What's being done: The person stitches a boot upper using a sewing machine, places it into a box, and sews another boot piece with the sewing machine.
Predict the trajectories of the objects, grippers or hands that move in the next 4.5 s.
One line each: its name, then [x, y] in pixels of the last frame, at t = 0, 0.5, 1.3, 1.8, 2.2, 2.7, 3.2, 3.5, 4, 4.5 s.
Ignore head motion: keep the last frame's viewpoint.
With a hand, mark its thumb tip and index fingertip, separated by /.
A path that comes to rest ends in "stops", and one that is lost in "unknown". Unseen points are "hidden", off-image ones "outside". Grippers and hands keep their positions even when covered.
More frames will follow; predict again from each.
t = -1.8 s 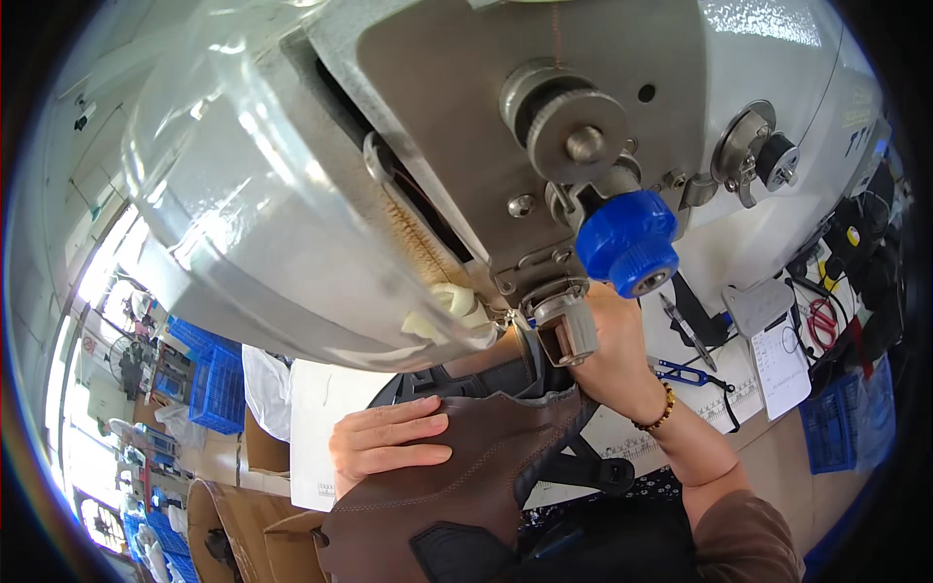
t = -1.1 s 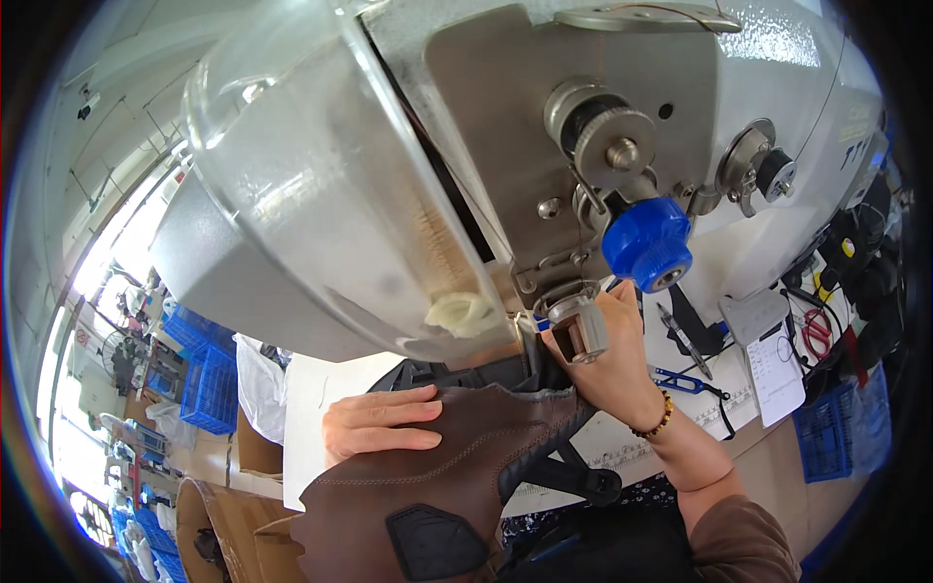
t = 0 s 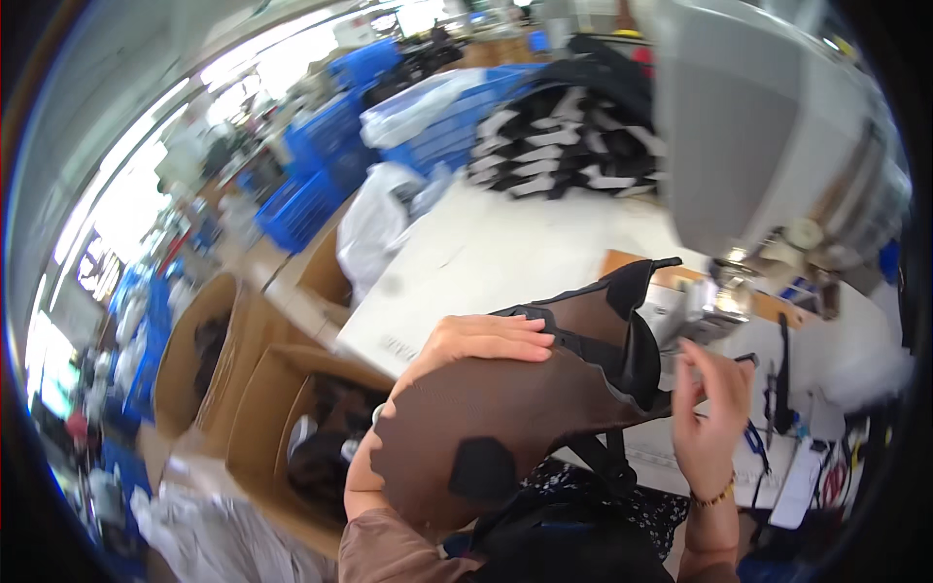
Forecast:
brown and black leather boot upper: [518, 394] [164, 318] [219, 349] [219, 349] hidden hidden hidden hidden hidden hidden
brown and black leather boot upper: hidden [366, 457] [372, 458] [295, 412] [345, 356] [575, 480] [639, 446] [680, 437] [701, 378] [698, 380]
left hand: [476, 365]/[478, 336] [244, 383]/[243, 386] [379, 466]/[375, 477] [282, 422]/[293, 436] [285, 390]/[309, 405] [492, 428]/[520, 376] [589, 362]/[582, 326] [607, 358]/[594, 331] [669, 240]/[669, 206] [638, 234]/[639, 208]
right hand: [691, 373]/[693, 369] [636, 406]/[626, 394] [561, 417]/[553, 402] [424, 468]/[415, 446] [351, 425]/[358, 413] [559, 453]/[567, 435] [575, 421]/[598, 408] [627, 421]/[648, 410] [712, 351]/[727, 348] [710, 352]/[726, 349]

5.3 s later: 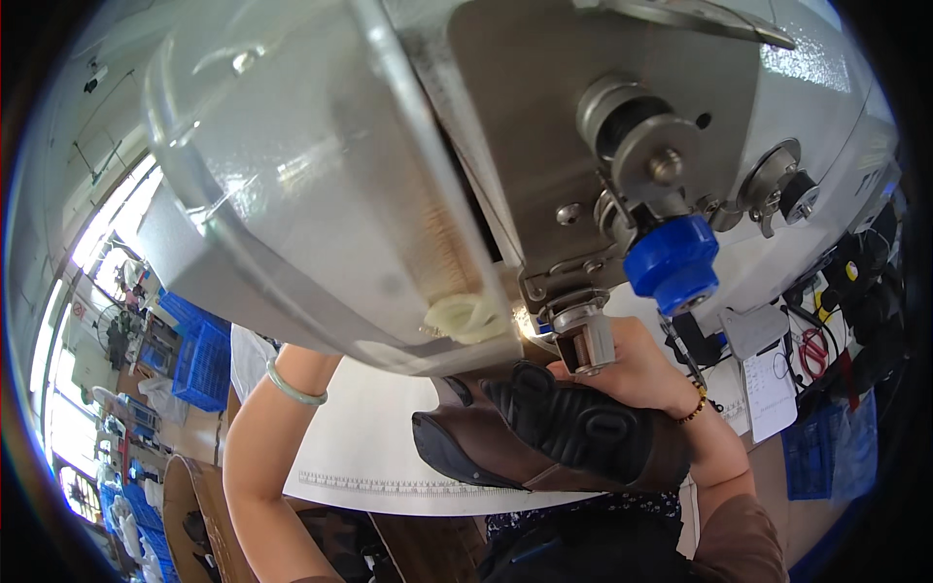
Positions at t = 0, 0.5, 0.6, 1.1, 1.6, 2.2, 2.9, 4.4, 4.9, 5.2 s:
brown and black leather boot upper: [542, 426] [541, 422] [540, 424] [539, 427] [543, 424] [535, 428] [506, 441] [464, 413] [459, 408] [449, 400]
left hand: [418, 306]/[414, 281] [411, 305]/[408, 284] [411, 306]/[407, 285] [407, 302]/[404, 286] [572, 469]/[486, 386] [525, 492]/[450, 478] [439, 465]/[389, 408] [365, 350]/[365, 334] [359, 303]/[371, 295] [355, 298]/[367, 287]
right hand: [552, 374]/[574, 362] [548, 376]/[572, 362] [549, 377]/[572, 363] [546, 376]/[567, 359] [547, 386]/[565, 364] [546, 371]/[564, 386] [522, 363]/[530, 384] [514, 384]/[521, 384] [512, 389]/[523, 388] [510, 379]/[515, 376]

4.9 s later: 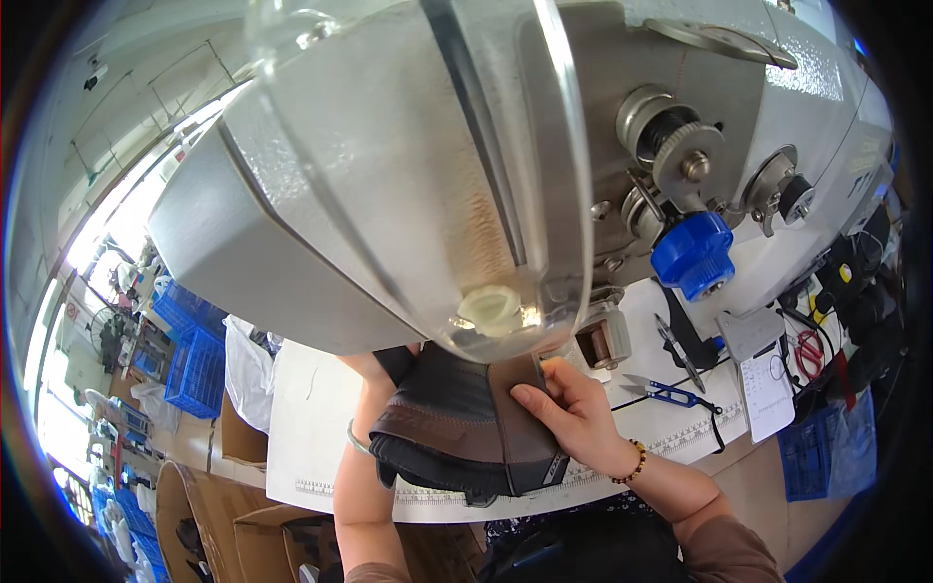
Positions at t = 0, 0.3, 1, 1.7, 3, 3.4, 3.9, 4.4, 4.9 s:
brown and black leather boot upper: [464, 412] [454, 405] [418, 386] [446, 394] [498, 387] [520, 382] [478, 369] [497, 374] [481, 358]
left hand: [362, 308]/[374, 300] [358, 303]/[370, 292] [500, 417]/[511, 364] [527, 443]/[511, 382] [492, 391]/[506, 359] [493, 394]/[517, 367] [447, 381]/[461, 387] [481, 364]/[489, 348] [482, 341]/[492, 337]
right hand: [517, 393]/[527, 392] [514, 383]/[519, 380] [526, 402]/[512, 391] [533, 392]/[522, 381] [580, 346]/[565, 330] [544, 298]/[535, 285] [564, 291]/[563, 292] [563, 290]/[556, 286] [568, 283]/[558, 287]

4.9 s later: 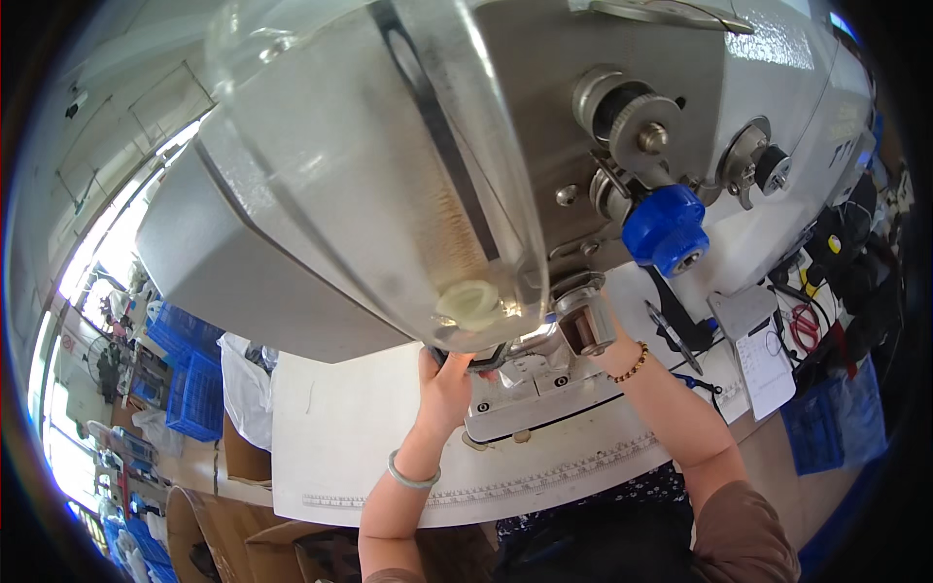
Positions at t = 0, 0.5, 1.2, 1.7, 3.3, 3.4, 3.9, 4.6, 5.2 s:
brown and black leather boot upper: [474, 357] [461, 354] [461, 339] [416, 372] [421, 386] [425, 395] [422, 407] [411, 400] [415, 399]
left hand: [473, 340]/[483, 336] [405, 307]/[459, 298] [429, 309]/[447, 292] [454, 357]/[456, 337] [468, 374]/[462, 352] [479, 378]/[464, 355] [472, 368]/[460, 350] [464, 362]/[448, 322] [396, 339]/[392, 323]
right hand: [554, 277]/[544, 281] [547, 269]/[534, 244] [545, 249]/[539, 237] [537, 378]/[524, 366] [531, 388]/[510, 371] [539, 385]/[519, 371] [539, 373]/[521, 365] [522, 384]/[525, 365] [465, 352]/[454, 374]

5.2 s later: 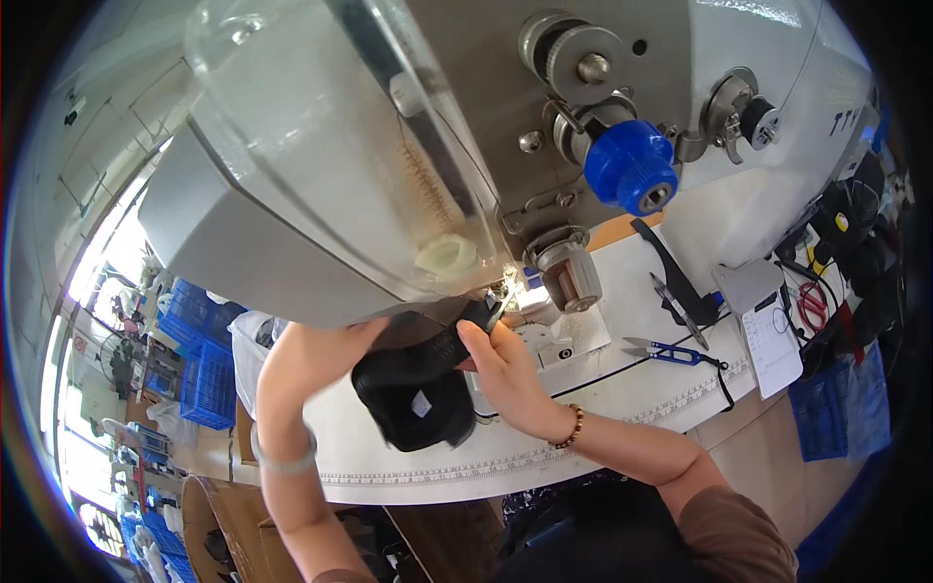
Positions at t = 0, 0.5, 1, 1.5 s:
brown and black leather boot upper: [415, 372] [434, 380] [432, 434] [433, 425]
left hand: [395, 311]/[391, 295] [487, 326]/[458, 313] [508, 365]/[469, 319] [508, 349]/[471, 311]
right hand: [465, 324]/[455, 346] [474, 339]/[464, 356] [521, 380]/[508, 360] [522, 374]/[522, 371]

